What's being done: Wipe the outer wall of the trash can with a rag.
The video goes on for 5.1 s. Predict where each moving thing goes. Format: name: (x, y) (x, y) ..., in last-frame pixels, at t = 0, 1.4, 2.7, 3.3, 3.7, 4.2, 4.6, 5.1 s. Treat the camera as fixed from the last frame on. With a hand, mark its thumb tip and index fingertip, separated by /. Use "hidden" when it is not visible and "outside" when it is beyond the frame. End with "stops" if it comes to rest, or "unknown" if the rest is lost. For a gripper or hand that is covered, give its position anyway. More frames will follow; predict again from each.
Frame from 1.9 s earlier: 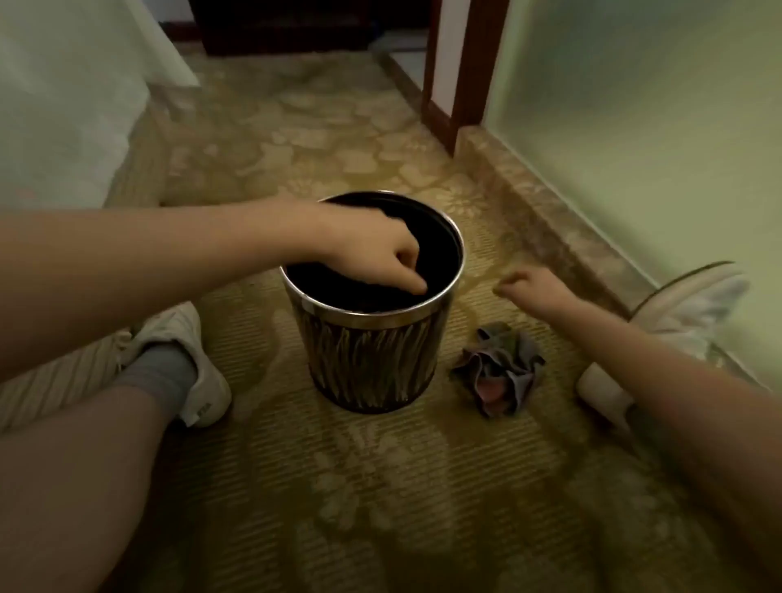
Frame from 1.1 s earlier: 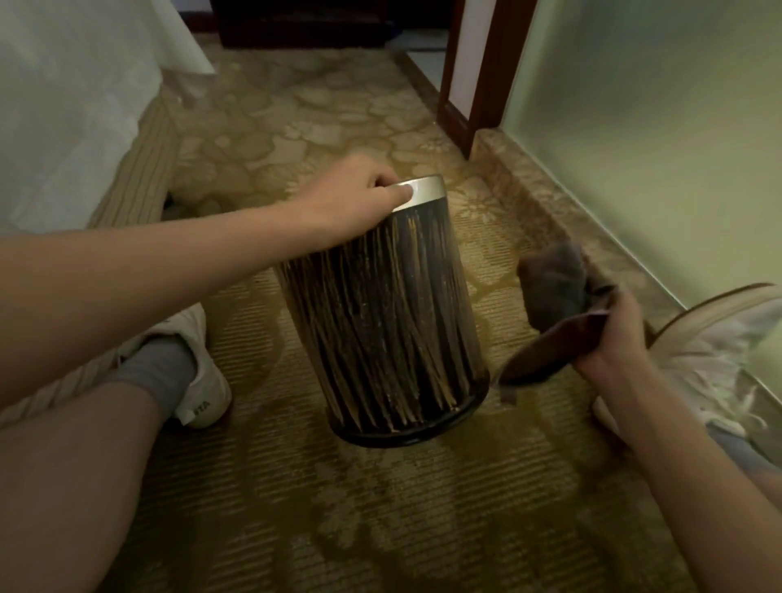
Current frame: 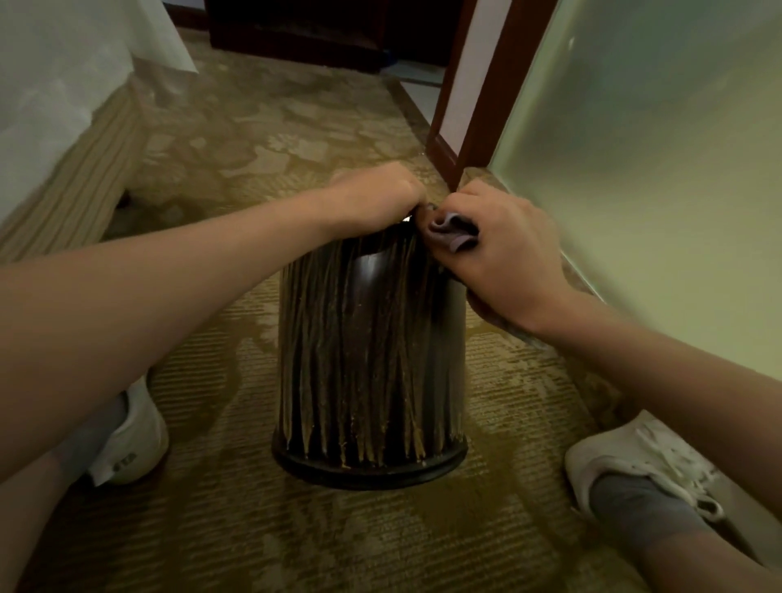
black trash can with silver rim: (370, 348) (375, 344) (377, 342) (377, 333) (379, 330) (374, 321) (381, 335) (378, 347)
gray and pink rag: (462, 245) (499, 249) (413, 430) (421, 416) (510, 405) (405, 469) (555, 301) (385, 277)
left hand: (418, 204)/(414, 230) (420, 213)/(423, 231) (430, 197)/(441, 211) (412, 202)/(419, 219) (408, 212)/(409, 228) (398, 206)/(406, 212) (395, 202)/(432, 218) (423, 214)/(453, 224)
right hand: (423, 226)/(445, 237) (436, 250)/(453, 241) (394, 417)/(408, 395) (408, 378)/(423, 368) (424, 340)/(450, 326) (391, 445)/(404, 428) (439, 233)/(450, 234) (405, 238)/(413, 229)

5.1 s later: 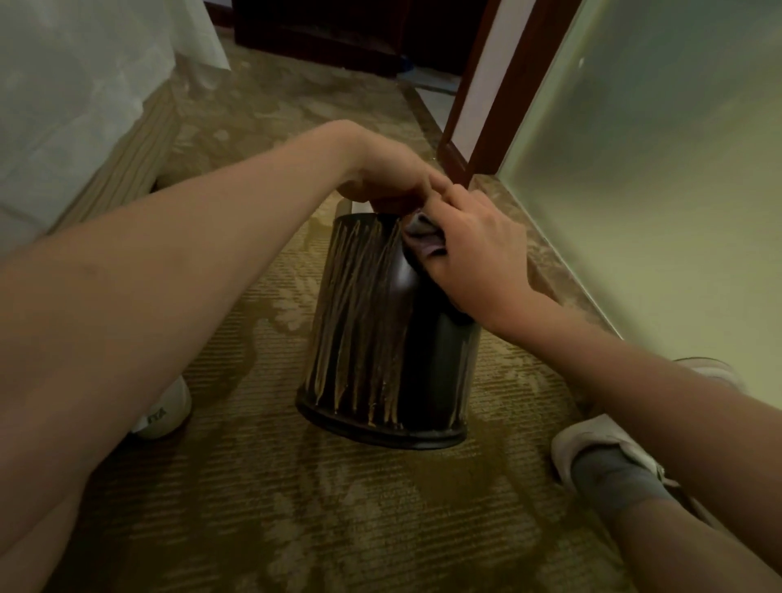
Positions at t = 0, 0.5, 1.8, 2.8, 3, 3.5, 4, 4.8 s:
black trash can with silver rim: (391, 324) (403, 317) (407, 334) (411, 342) (410, 337) (410, 324) (417, 308) (421, 340)
gray and pink rag: (425, 236) (389, 391) (446, 271) (497, 256) (469, 228) (438, 255) (409, 430) (454, 242)
left hand: (438, 210)/(464, 220) (445, 206)/(465, 212) (443, 215)/(479, 223) (455, 225)/(470, 238) (447, 223)/(469, 236) (446, 203)/(471, 209) (446, 200)/(459, 202) (456, 218)/(458, 239)
right hand: (422, 228)/(429, 222) (381, 410)/(386, 377) (447, 279)/(464, 260) (469, 254)/(499, 258) (452, 218)/(469, 227) (449, 264)/(455, 250) (419, 460)/(416, 429) (454, 241)/(460, 230)

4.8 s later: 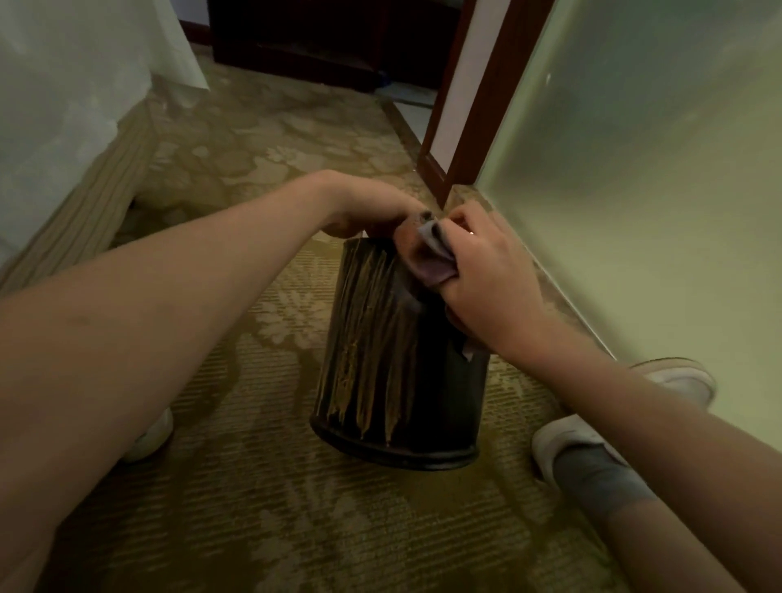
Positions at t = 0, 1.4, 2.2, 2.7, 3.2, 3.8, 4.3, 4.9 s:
black trash can with silver rim: (403, 348) (417, 352) (419, 330) (418, 332) (421, 333) (425, 341) (432, 343) (432, 357)
gray and pink rag: (430, 253) (463, 271) (406, 446) (497, 316) (500, 458) (473, 309) (453, 452) (489, 289)
left hand: (431, 229)/(435, 250) (426, 229)/(450, 246) (423, 213)/(444, 227) (418, 214)/(436, 227) (430, 216)/(437, 229) (440, 225)/(458, 234) (455, 225)/(470, 234) (461, 238)/(474, 241)
right hand: (430, 252)/(436, 242) (440, 256)/(451, 252) (408, 480)/(410, 437) (472, 318)/(488, 315) (454, 432)/(449, 417) (479, 310)/(475, 280) (445, 465)/(454, 451) (514, 278)/(508, 269)

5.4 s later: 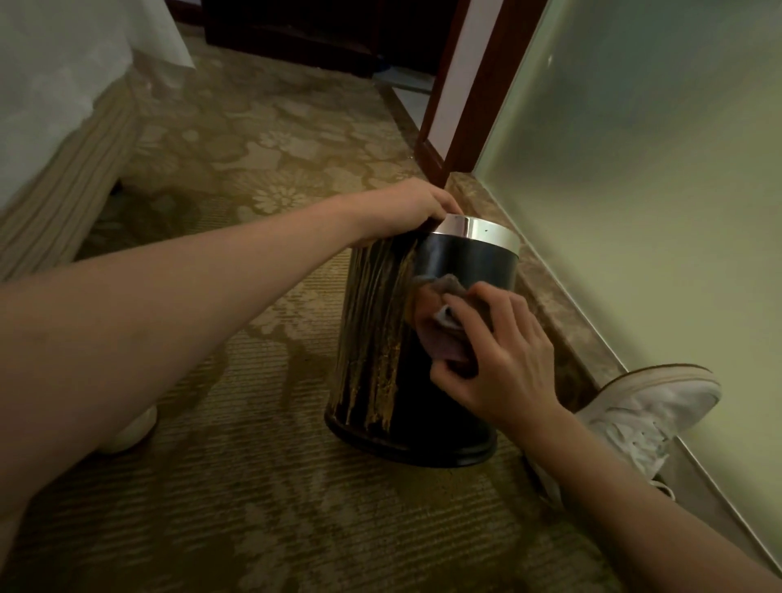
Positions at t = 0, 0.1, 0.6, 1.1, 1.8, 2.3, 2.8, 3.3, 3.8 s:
black trash can with silver rim: (422, 342) (423, 341) (434, 357) (433, 352) (437, 353) (385, 338) (390, 328) (390, 340) (398, 340)
gray and pink rag: (440, 323) (433, 349) (492, 331) (431, 316) (510, 377) (481, 265) (407, 421) (491, 322) (396, 333)
left hand: (448, 217)/(467, 224) (452, 218)/(470, 225) (470, 229)/(479, 249) (462, 218)/(470, 243) (482, 222)/(441, 248) (438, 217)/(424, 231) (428, 208)/(434, 220) (429, 203)/(442, 219) (442, 203)/(448, 223)
right hand: (443, 344)/(454, 302) (433, 367)/(439, 332) (488, 338)/(474, 304) (431, 346)/(422, 312) (468, 359)/(455, 336) (469, 254)/(459, 225) (411, 440)/(388, 401) (467, 295)/(454, 271) (401, 352)/(383, 319)

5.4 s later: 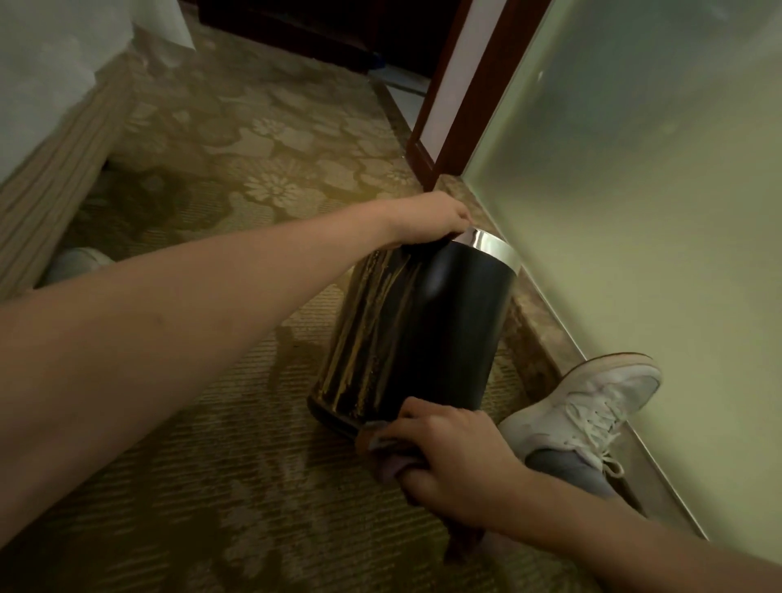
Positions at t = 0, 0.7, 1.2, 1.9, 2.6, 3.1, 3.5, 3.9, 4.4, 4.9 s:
black trash can with silver rim: (418, 336) (373, 331) (374, 320) (380, 322) (388, 322) (397, 331) (399, 338) (403, 338) (409, 338) (370, 319)
gray and pink rag: (393, 457) (492, 284) (410, 275) (476, 327) (381, 383) (468, 390) (437, 249) (375, 426) (502, 354) (457, 262)
left hand: (462, 226)/(463, 235) (456, 207)/(416, 217) (434, 182)/(428, 208) (425, 207)/(435, 214) (429, 212)/(437, 226) (447, 212)/(443, 232) (463, 199)/(466, 225) unknown
right hand: (387, 465)/(376, 441) (465, 267)/(455, 253) (410, 289)/(397, 259) (446, 291)/(438, 287) (385, 416)/(371, 372) (429, 352)/(427, 355) (434, 260)/(430, 237) (380, 456)/(363, 414) (474, 333)/(463, 320) (445, 246)/(440, 226)

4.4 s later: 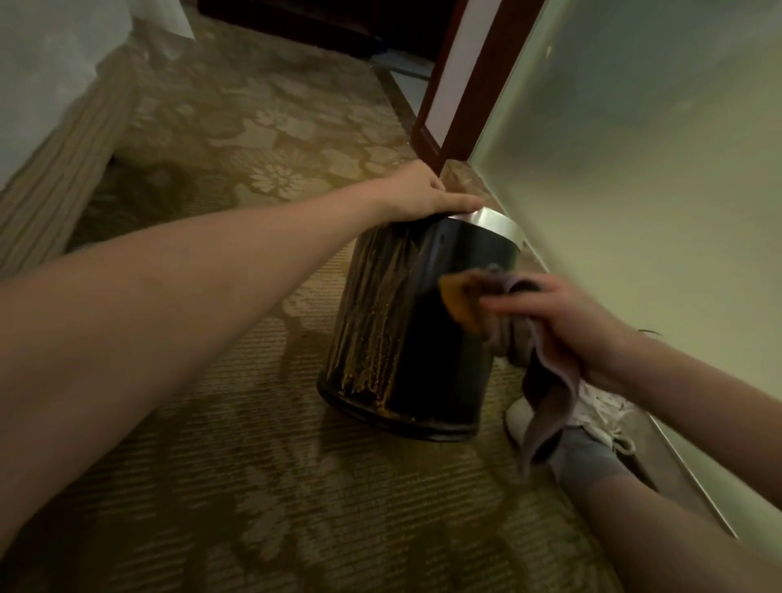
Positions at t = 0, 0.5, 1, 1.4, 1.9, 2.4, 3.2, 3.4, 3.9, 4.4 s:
black trash can with silver rim: (418, 324) (378, 306) (382, 297) (386, 304) (385, 313) (398, 306) (390, 313) (392, 312) (394, 324) (388, 314)
gray and pink rag: (513, 336) (465, 244) (396, 390) (463, 408) (425, 246) (391, 429) (416, 337) (407, 430) (477, 229) (486, 265)
left hand: (489, 204)/(438, 219) (447, 184)/(420, 198) (426, 184)/(423, 200) (440, 192)/(429, 211) (453, 167)/(458, 204) (464, 170)/(470, 207) (445, 161)/(450, 160) (445, 157)/(456, 183) (447, 157)/(452, 212) (431, 151)/(443, 202)
right hand: (484, 316)/(472, 304) (452, 228)/(447, 208) (404, 406)/(384, 373) (429, 384)/(416, 378) (421, 249)/(410, 222) (388, 435)/(367, 410) (420, 353)/(401, 322) (416, 435)/(387, 409) (462, 222)/(452, 197) (460, 237)/(452, 230)

